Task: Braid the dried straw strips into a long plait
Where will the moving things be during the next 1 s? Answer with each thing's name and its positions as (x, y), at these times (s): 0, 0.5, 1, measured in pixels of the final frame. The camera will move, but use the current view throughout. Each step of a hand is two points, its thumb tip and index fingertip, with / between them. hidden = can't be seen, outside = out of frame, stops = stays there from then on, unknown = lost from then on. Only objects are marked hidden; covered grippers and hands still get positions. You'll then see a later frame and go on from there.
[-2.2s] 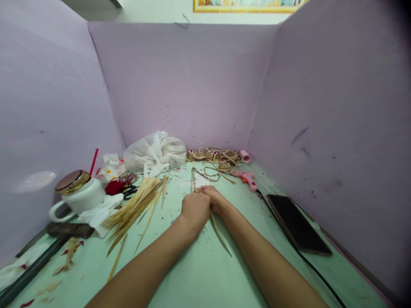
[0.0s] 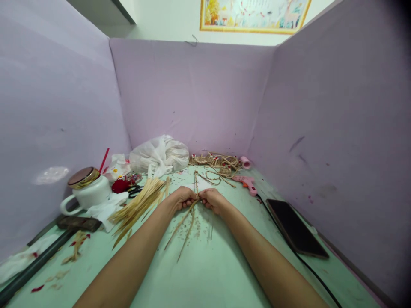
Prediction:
left hand: (198, 199)/(193, 200) (193, 200)/(192, 202) (203, 203)/(202, 203)

